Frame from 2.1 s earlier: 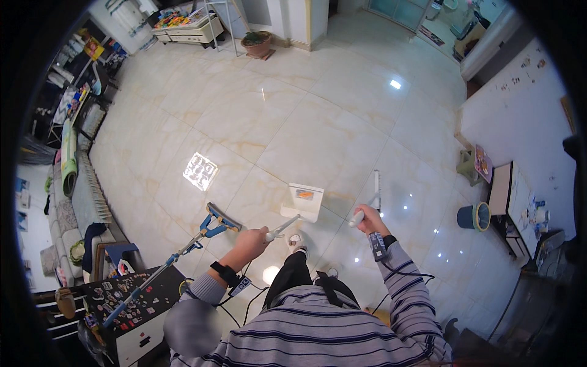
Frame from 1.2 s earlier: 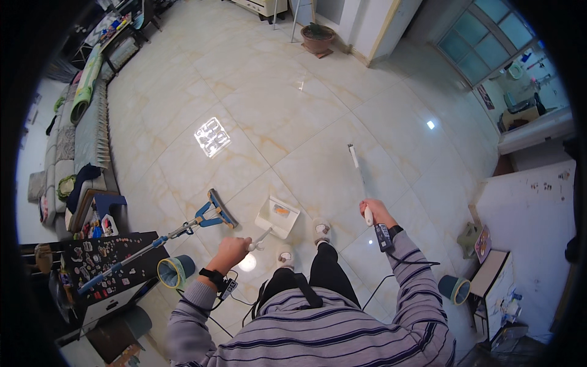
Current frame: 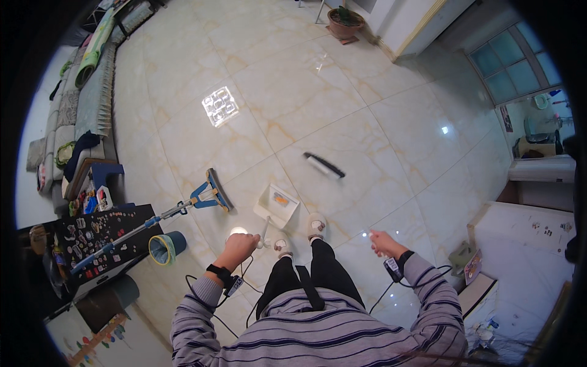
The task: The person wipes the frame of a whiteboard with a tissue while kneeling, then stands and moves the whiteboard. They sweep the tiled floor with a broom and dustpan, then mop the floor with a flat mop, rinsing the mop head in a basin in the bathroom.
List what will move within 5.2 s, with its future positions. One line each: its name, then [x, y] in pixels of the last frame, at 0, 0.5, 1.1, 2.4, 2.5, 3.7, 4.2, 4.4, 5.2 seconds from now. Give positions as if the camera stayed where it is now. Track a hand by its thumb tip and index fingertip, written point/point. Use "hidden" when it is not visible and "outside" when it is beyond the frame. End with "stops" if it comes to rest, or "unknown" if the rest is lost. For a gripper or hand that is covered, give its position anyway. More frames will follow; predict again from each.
white long-handled dustpan: [276, 206] [273, 212] [265, 217] [251, 227] [251, 226] [230, 255] [228, 256] [228, 257] [225, 261]
white broom with grey handle: [343, 199] [331, 216] [321, 220] [303, 229] [307, 225] [280, 194] [273, 247] [306, 215] [265, 264]
left hand: [253, 243]/[252, 243] [259, 242]/[257, 241] [238, 253]/[239, 252] [230, 261]/[230, 261] [230, 261]/[230, 261] [216, 295]/[215, 295] stops
right hand: [370, 235]/[367, 234] [373, 252]/[371, 245] [356, 253]/[353, 248] [356, 251]/[353, 245] [360, 250]/[356, 244] [310, 216]/[310, 215] [327, 263]/[325, 257] [347, 249]/[348, 244] [312, 278]/[308, 272]

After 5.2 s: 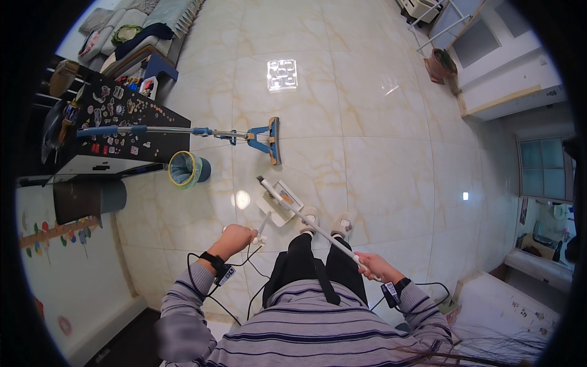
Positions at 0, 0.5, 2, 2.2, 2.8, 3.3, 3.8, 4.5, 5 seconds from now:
white long-handled dustpan: [278, 206] [275, 210] [161, 174] [166, 179] [167, 174] [170, 174] [161, 186] [232, 249] [300, 274]
white broom with grey handle: [316, 228] [331, 218] [321, 257] [322, 261] [323, 261] [318, 260] [312, 259] [301, 270] [322, 292]
left hand: [249, 238]/[248, 237] [259, 244]/[257, 244] [176, 297]/[189, 294] [188, 291]/[201, 286] [193, 287]/[205, 281] [193, 288]/[206, 283] [166, 304]/[179, 302] [178, 307]/[173, 302] [303, 295]/[289, 285]
right hand: [361, 259]/[355, 254] [366, 254]/[364, 248] [354, 297]/[355, 283] [354, 302]/[355, 288] [353, 305]/[355, 291] [350, 305]/[352, 290] [341, 289]/[336, 285] [308, 295]/[303, 279] [310, 326]/[320, 329]

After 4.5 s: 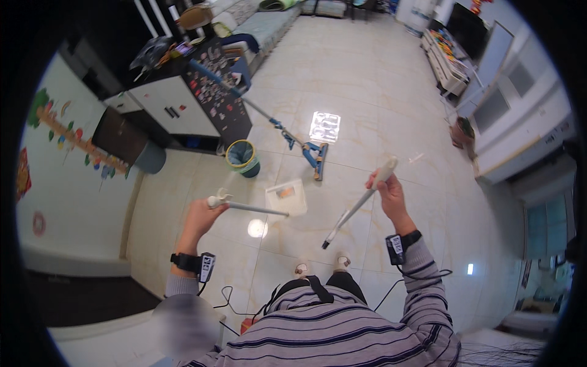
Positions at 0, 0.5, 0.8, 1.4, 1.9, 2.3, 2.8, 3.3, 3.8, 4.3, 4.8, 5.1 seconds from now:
white long-handled dustpan: [285, 200] [329, 238] [339, 242] [322, 251] [304, 304] [307, 338] [301, 348] [301, 344] [293, 344] stops
white broom with grey handle: [355, 207] [375, 216] [375, 218] [339, 260] [317, 321] [322, 366] outside outside outside outside hidden hidden
left hand: [227, 206]/[221, 206] [358, 219]/[346, 212] [364, 227]/[356, 222] [346, 269]/[336, 269] [328, 343]/[326, 348] outside outside outside outside [431, 356]/[429, 356] [461, 320]/[458, 318] [454, 299]/[447, 300]
right hand: [379, 182]/[374, 176] [388, 184]/[390, 199] [385, 191]/[392, 207] [331, 267]/[343, 264] [306, 337]/[299, 334] [317, 285]/[319, 283] [357, 246]/[359, 245] [348, 252]/[350, 251] [307, 254]/[308, 253] [321, 335]/[321, 334] outside outside

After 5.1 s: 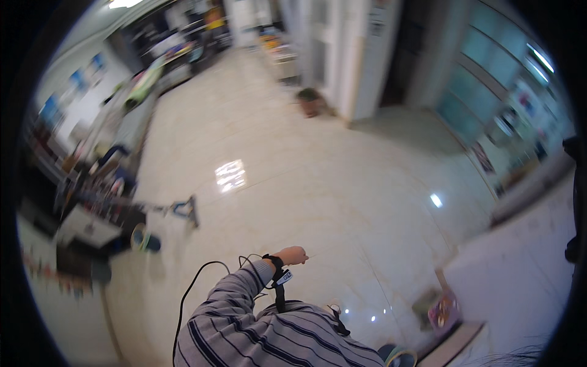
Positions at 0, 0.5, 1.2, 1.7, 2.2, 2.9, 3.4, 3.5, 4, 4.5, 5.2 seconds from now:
blue sponge mop: [147, 207] [147, 207] [147, 207] [147, 207] [147, 207] [136, 212] [163, 183] [175, 179] [192, 180] [227, 205] [200, 227]
left hand: [307, 258]/[301, 263] [233, 292]/[236, 300] [161, 292]/[166, 297] [128, 261]/[129, 258] [112, 220]/[109, 224] [105, 202]/[104, 202] [130, 166]/[129, 163] [139, 159]/[137, 156] [180, 181]/[188, 184] [194, 194]/[192, 197] [178, 211]/[178, 213]
right hand: [371, 345]/[368, 344] [373, 282]/[370, 284] [311, 247]/[308, 249] [273, 204]/[271, 206] [217, 187]/[218, 192] [179, 188]/[180, 192] [136, 156]/[138, 140] [129, 151]/[132, 130] [145, 132]/[154, 130] [185, 123]/[190, 125] [179, 205]/[181, 198]

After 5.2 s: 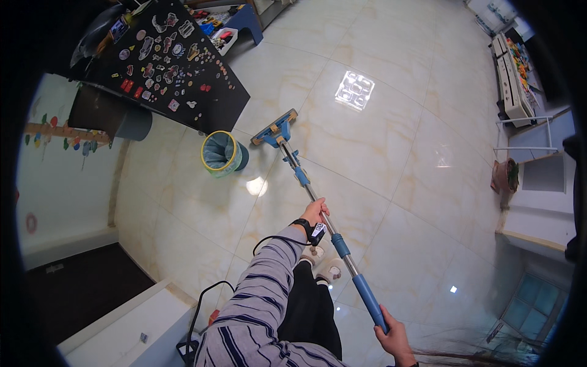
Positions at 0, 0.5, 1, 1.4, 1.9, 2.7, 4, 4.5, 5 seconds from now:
blue sponge mop: [326, 219] [309, 203] [318, 216] [330, 247] [357, 308] [316, 289] [403, 320] [429, 335] [445, 350]
left hand: [323, 197]/[321, 203] [308, 184]/[306, 188] [320, 209]/[312, 209] [332, 253]/[328, 254] [367, 309]/[366, 321] [318, 279]/[318, 281] [405, 317]/[407, 322] [431, 327]/[431, 335] [447, 339]/[447, 346]
right hand: [377, 327]/[384, 305] [361, 298]/[364, 276] [372, 325]/[375, 303] [382, 356]/[384, 349] outside outside/[387, 364] outside outside unknown

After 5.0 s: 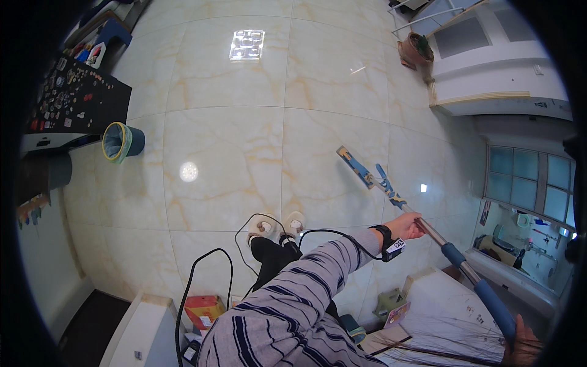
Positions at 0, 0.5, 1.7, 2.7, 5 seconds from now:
blue sponge mop: [428, 229] [415, 256] [313, 253] [433, 231] [503, 257]
left hand: [421, 213]/[426, 221] [383, 208]/[385, 218] [268, 218]/[266, 222] [391, 204]/[391, 208] [500, 239]/[499, 240]
right hand: [515, 338]/[522, 319] outside [426, 307]/[427, 308] [480, 282]/[482, 280] [499, 324]/[501, 323]

